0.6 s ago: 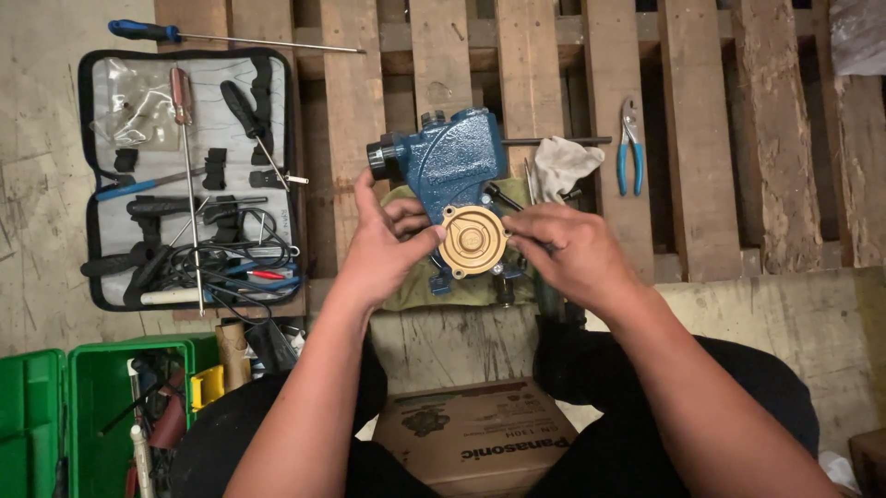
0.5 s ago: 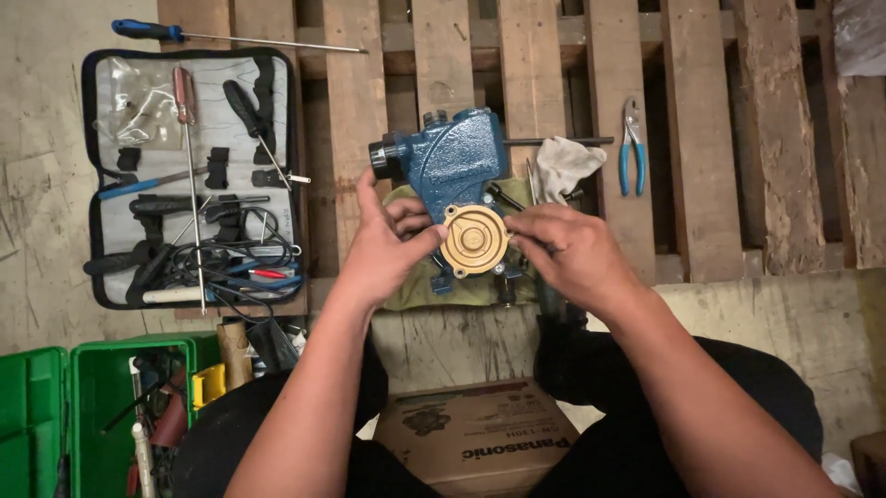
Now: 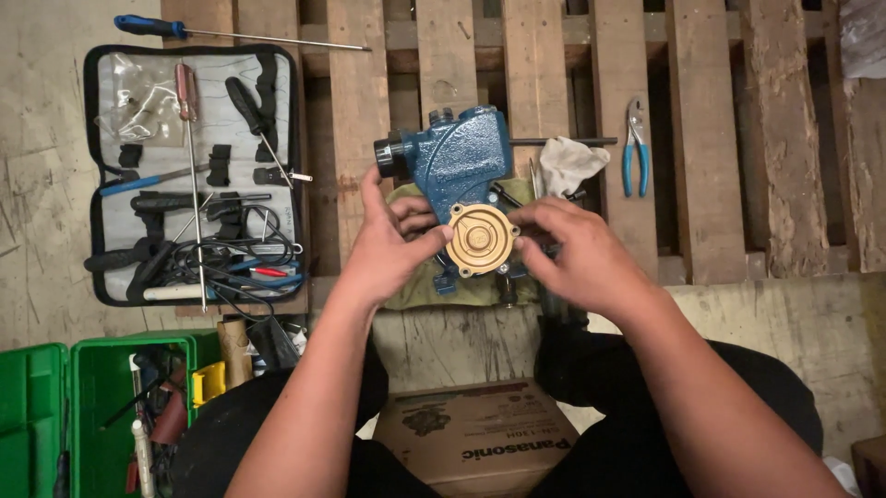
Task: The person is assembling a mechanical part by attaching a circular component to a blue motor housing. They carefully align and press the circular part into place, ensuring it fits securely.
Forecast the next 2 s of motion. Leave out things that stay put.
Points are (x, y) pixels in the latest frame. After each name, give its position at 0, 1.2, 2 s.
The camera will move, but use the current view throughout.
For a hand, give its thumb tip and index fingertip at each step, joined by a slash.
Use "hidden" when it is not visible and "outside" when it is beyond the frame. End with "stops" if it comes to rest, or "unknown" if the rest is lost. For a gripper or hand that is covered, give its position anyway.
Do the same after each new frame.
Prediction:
left hand: (446, 235)/(377, 168) (350, 285)/(362, 277) (352, 249)/(349, 241)
right hand: (518, 240)/(512, 220) (495, 220)/(495, 206) (493, 223)/(493, 209)

